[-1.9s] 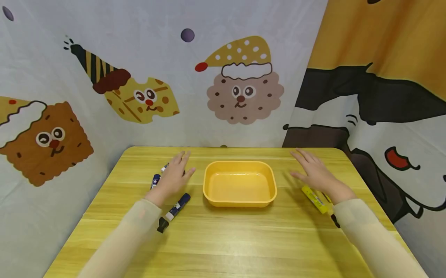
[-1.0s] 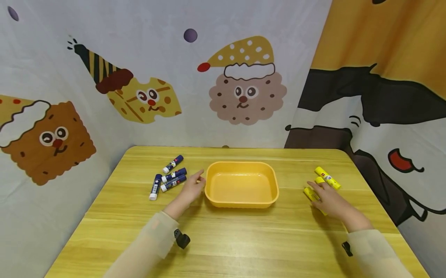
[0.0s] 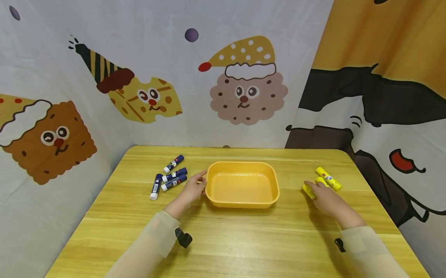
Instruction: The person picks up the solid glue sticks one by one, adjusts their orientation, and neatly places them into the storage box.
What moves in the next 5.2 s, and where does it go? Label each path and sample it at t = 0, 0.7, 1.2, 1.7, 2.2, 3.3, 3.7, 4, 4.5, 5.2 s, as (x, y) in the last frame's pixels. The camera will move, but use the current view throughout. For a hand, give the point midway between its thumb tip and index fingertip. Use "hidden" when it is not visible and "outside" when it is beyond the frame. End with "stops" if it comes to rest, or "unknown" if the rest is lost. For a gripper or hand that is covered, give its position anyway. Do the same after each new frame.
yellow glue stick: (311, 195) (296, 185) (279, 176) (257, 179) (239, 182) (216, 185) stops
right hand: (311, 191) (294, 178) (278, 168) (257, 170) (239, 175) (216, 180) (215, 181) (215, 183) (217, 181) (234, 174)

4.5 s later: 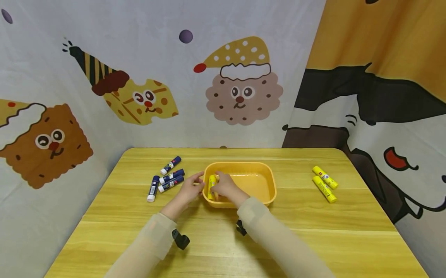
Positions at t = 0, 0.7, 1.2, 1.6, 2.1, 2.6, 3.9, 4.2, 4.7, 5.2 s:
yellow glue stick: (324, 189) (324, 189) (324, 189) (324, 189) (324, 189) (324, 189) (317, 187) (314, 185) (305, 181) (294, 176)
right hand: (214, 181) (230, 174) (261, 171) (287, 170) (307, 175) (316, 178) (316, 185) (313, 183) (304, 176) (295, 170)

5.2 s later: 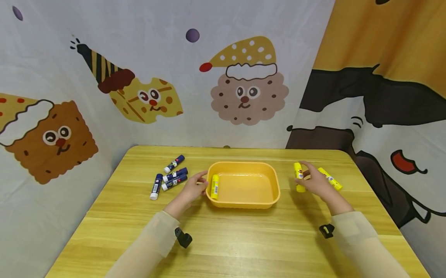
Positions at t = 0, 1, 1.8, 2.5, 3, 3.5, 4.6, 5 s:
yellow glue stick: (299, 177) (263, 175) (237, 182) (226, 187) (223, 187) stops
right hand: (299, 171) (263, 168) (237, 176) (224, 182) (221, 183) (220, 183) (241, 175) (262, 169)

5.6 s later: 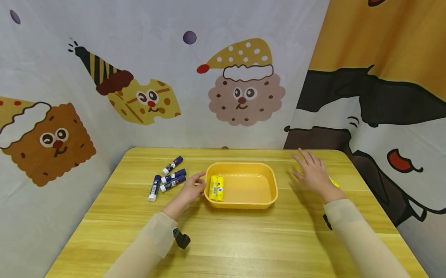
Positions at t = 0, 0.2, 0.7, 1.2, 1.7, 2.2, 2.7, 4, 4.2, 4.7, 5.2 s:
yellow glue stick: (332, 181) (331, 181) (327, 179) (324, 178) (323, 178) (313, 170) (294, 168) (242, 185) (237, 186) (228, 188) (227, 188)
right hand: (294, 164) (302, 166) (312, 170) (321, 173) (321, 172) (313, 166) (295, 163) (242, 178) (236, 180) (227, 184) (227, 184)

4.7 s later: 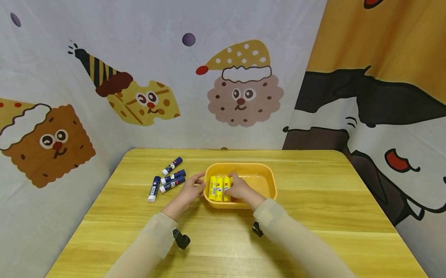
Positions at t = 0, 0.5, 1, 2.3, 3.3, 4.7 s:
dark blue glue stick with white base: (154, 189) (154, 189) (154, 189) hidden (155, 186) (156, 178)
left hand: (206, 178) (206, 178) (206, 178) (169, 172) (155, 184) (156, 173)
right hand: (226, 184) (226, 185) (228, 182) (276, 171) (275, 178) (275, 178)

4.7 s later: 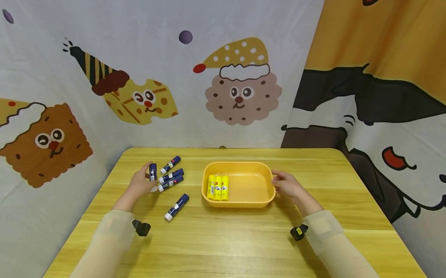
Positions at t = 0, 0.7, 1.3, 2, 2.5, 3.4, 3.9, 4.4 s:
dark blue glue stick with white base: (153, 177) (181, 175) (208, 173) (243, 181) (255, 186) (262, 188) stops
left hand: (154, 172) (182, 169) (210, 167) (246, 175) (258, 180) (266, 184) (263, 181) (258, 178)

